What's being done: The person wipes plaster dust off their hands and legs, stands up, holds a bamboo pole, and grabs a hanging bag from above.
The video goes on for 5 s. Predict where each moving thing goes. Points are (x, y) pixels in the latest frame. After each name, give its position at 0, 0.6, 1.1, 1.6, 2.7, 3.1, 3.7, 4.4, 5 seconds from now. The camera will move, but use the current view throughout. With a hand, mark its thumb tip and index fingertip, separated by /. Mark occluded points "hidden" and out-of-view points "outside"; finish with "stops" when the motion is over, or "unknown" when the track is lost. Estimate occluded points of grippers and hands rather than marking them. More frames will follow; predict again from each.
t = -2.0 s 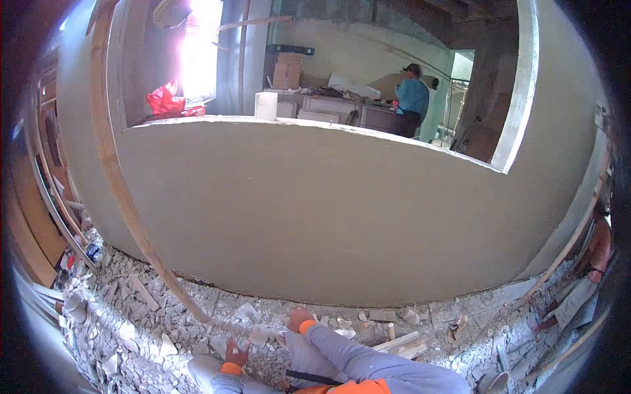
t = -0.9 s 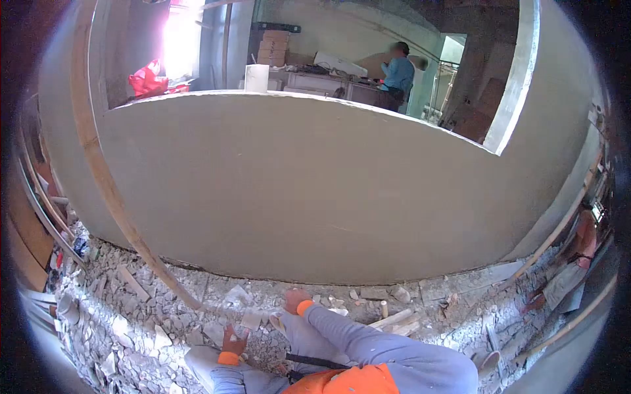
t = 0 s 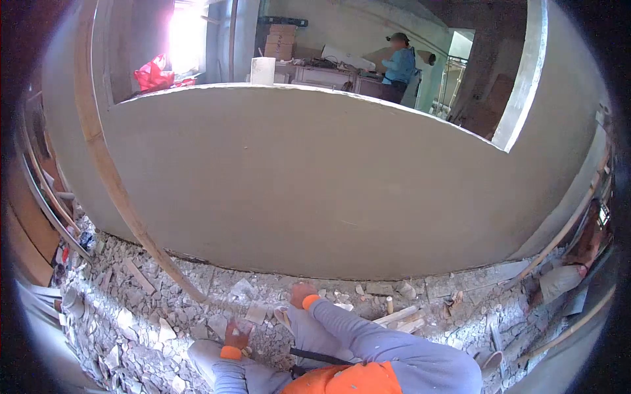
left hand: (251, 328)/(242, 323) (252, 330)/(245, 330) (258, 329)/(250, 323) (259, 328)/(250, 318) (263, 333)/(251, 315) (254, 331)/(245, 317) (262, 332)/(250, 316) (257, 332)/(246, 317) (255, 333)/(243, 321)

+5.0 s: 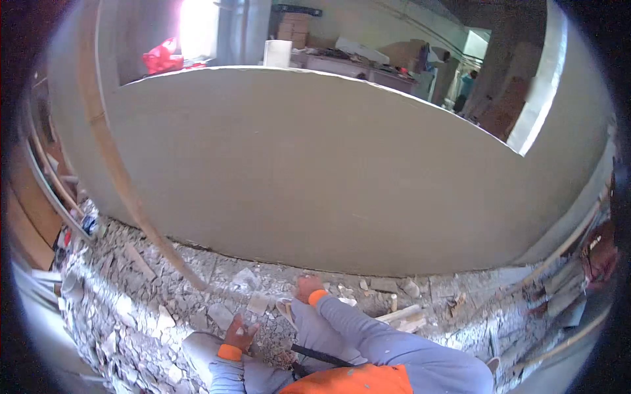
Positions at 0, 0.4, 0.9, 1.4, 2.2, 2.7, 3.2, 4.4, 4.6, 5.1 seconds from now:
left hand: (257, 327)/(245, 314) (255, 329)/(241, 313) (261, 329)/(248, 310) (274, 329)/(266, 311) (267, 331)/(260, 313) (266, 331)/(257, 314) (265, 331)/(255, 314) (203, 282)/(228, 269) (192, 279)/(203, 272) (91, 68)/(81, 69)
right hand: (291, 290)/(303, 284) (292, 289)/(301, 281) (291, 288)/(300, 280) (297, 288)/(305, 281) (298, 289)/(305, 285) (294, 289)/(305, 283) (295, 288)/(302, 280) (224, 292)/(217, 272) (219, 309)/(214, 294) (180, 188)/(181, 179)

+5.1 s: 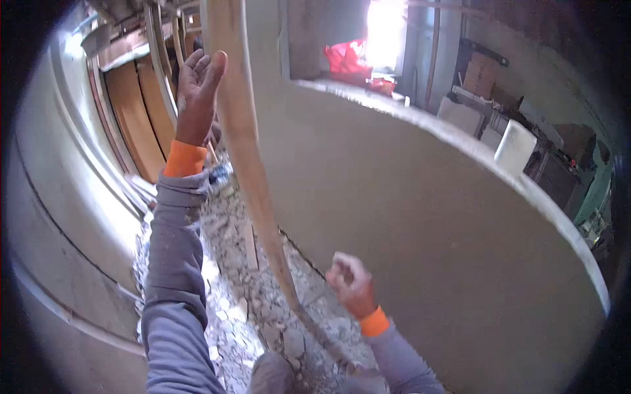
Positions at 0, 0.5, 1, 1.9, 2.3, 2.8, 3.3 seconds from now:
left hand: (224, 58)/(210, 51) (248, 6)/(207, 5) (246, 18)/(209, 15) (247, 7)/(207, 2) (246, 13)/(208, 7) (246, 9)/(208, 4) (245, 14)/(208, 10)
right hand: (332, 275)/(339, 260) outside outside unknown

